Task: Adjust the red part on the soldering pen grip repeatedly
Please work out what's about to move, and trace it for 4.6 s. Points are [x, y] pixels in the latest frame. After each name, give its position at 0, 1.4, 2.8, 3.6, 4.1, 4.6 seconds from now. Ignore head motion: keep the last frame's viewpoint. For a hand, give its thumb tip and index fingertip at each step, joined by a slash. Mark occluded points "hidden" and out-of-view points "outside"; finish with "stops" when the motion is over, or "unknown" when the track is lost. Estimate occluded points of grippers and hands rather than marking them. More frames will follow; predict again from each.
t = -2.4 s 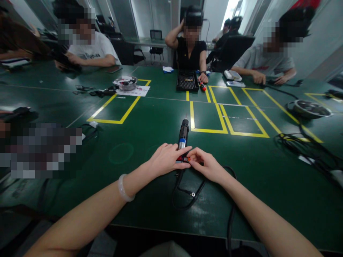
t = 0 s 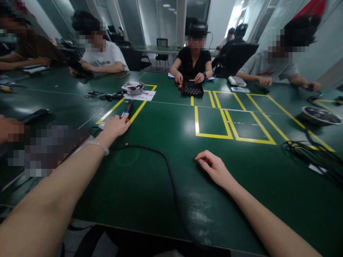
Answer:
black and blue corded soldering pen with red part: [125, 115] [190, 146] [191, 148] [186, 147] [187, 147] [180, 145]
left hand: [132, 121]/[127, 115] [194, 166]/[191, 149] [200, 173]/[194, 156] [197, 171]/[192, 152] [197, 169]/[191, 153] [186, 163]/[185, 150]
right hand: [200, 160]/[197, 161] [196, 168]/[192, 163] [198, 162]/[198, 163] [195, 167]/[195, 164] [198, 166]/[193, 162] [202, 161]/[197, 155]

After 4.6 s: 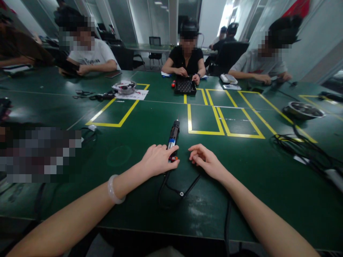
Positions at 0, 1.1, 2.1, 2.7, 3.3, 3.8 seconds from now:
black and blue corded soldering pen with red part: [172, 143] [118, 116] [145, 130] [181, 144] stops
left hand: [178, 160]/[177, 147] [126, 127]/[123, 118] [151, 141]/[150, 133] [183, 161]/[185, 148] [187, 165]/[188, 147] [187, 171]/[187, 150]
right hand: [193, 157]/[189, 152] [193, 154]/[190, 154] [193, 155]/[188, 152] [187, 163]/[182, 159] [190, 166]/[181, 164] [185, 163]/[184, 162]

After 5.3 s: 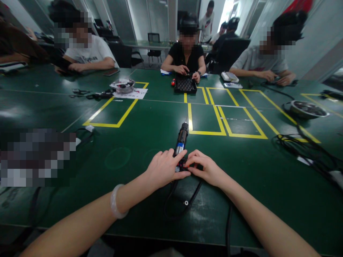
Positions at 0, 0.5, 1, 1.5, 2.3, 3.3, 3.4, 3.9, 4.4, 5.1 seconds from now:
black and blue corded soldering pen with red part: [180, 147] [180, 147] [170, 144] [128, 122] [117, 116] [175, 143] [183, 145] [187, 148] stops
left hand: [189, 173]/[186, 152] [188, 168]/[186, 151] [173, 162]/[175, 146] [132, 133]/[131, 123] [123, 125]/[121, 117] [177, 159]/[180, 148] [183, 162]/[186, 150] [187, 168]/[189, 149] [188, 171]/[190, 150] [189, 167]/[191, 157]
right hand: [189, 169]/[185, 169] [191, 166]/[184, 164] [198, 156]/[193, 157] [196, 158]/[191, 159] [194, 159]/[189, 161] [189, 164]/[183, 161] [188, 165]/[184, 161] [187, 163]/[187, 163] [191, 158]/[193, 161] [191, 159]/[193, 163]

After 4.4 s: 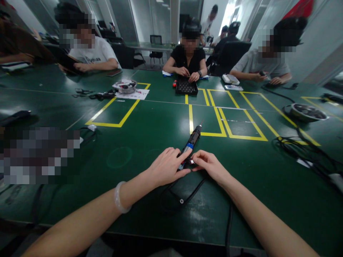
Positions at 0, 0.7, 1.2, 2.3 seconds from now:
left hand: [189, 171]/[191, 150] [190, 168]/[192, 158] [190, 168]/[188, 165] [191, 173]/[191, 152]
right hand: [192, 158]/[194, 161] [192, 159]/[194, 163] [192, 160]/[194, 164] [191, 169]/[191, 168]

